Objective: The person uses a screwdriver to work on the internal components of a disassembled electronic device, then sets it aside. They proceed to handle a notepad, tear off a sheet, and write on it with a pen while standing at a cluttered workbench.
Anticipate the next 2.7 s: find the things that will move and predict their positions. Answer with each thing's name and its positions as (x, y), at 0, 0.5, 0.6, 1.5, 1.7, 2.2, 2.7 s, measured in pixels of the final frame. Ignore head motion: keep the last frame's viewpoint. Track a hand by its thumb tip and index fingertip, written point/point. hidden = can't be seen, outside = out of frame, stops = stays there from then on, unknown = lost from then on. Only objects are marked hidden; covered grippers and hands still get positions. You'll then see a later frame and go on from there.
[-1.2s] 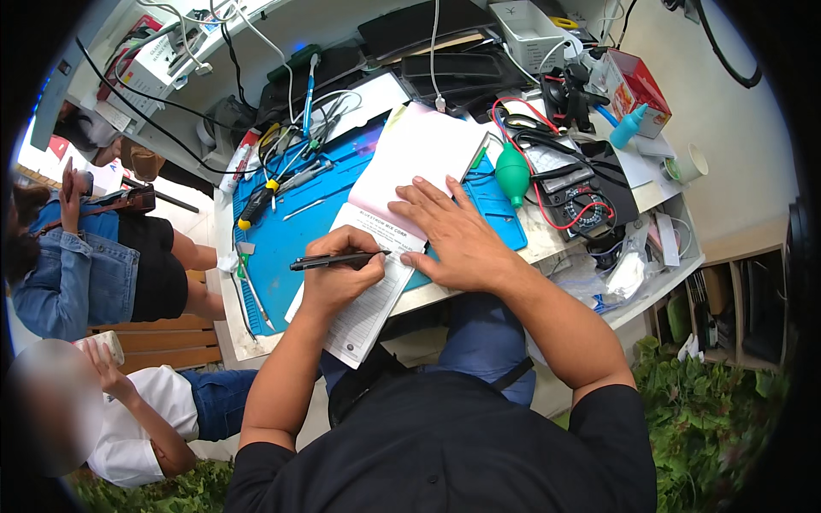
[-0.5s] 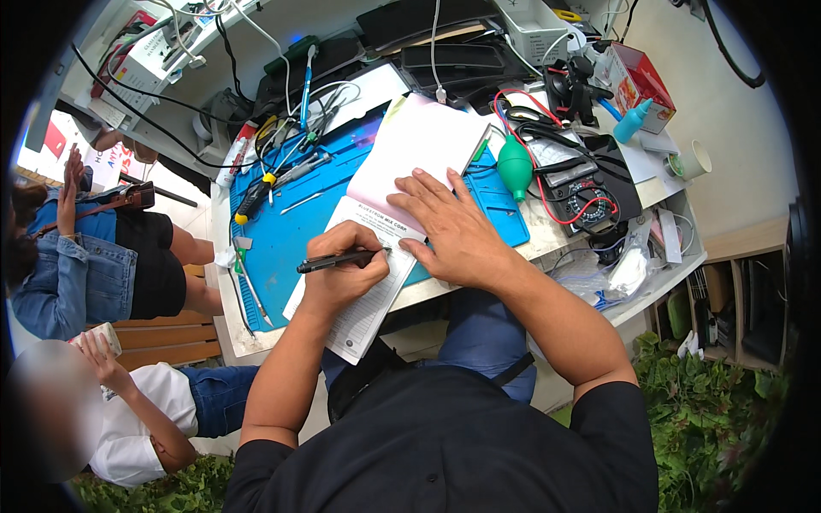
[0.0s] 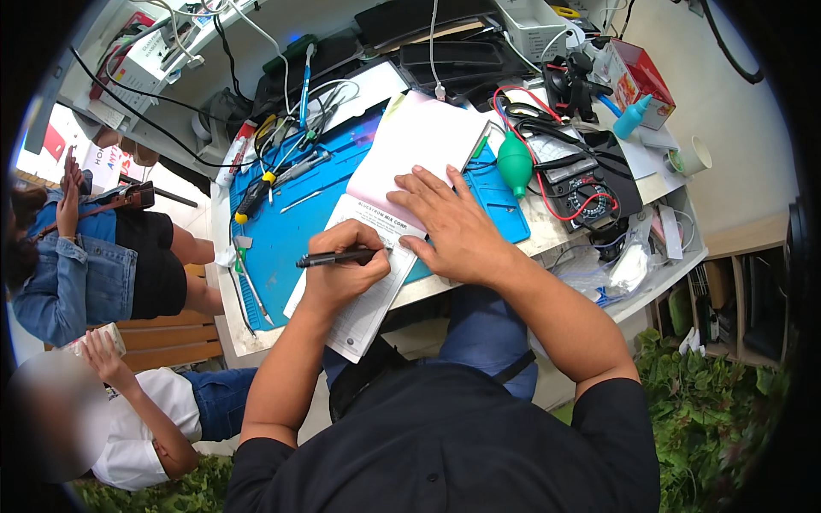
black pen: (341, 256) (342, 259) (342, 259) (344, 259) (317, 245) (280, 256) (286, 261)
left hand: (383, 251)/(373, 249) (381, 252)/(374, 251) (382, 253)/(374, 252) (383, 254)/(375, 251) (363, 236)/(356, 231) (320, 249)/(313, 245) (319, 252)/(314, 246)

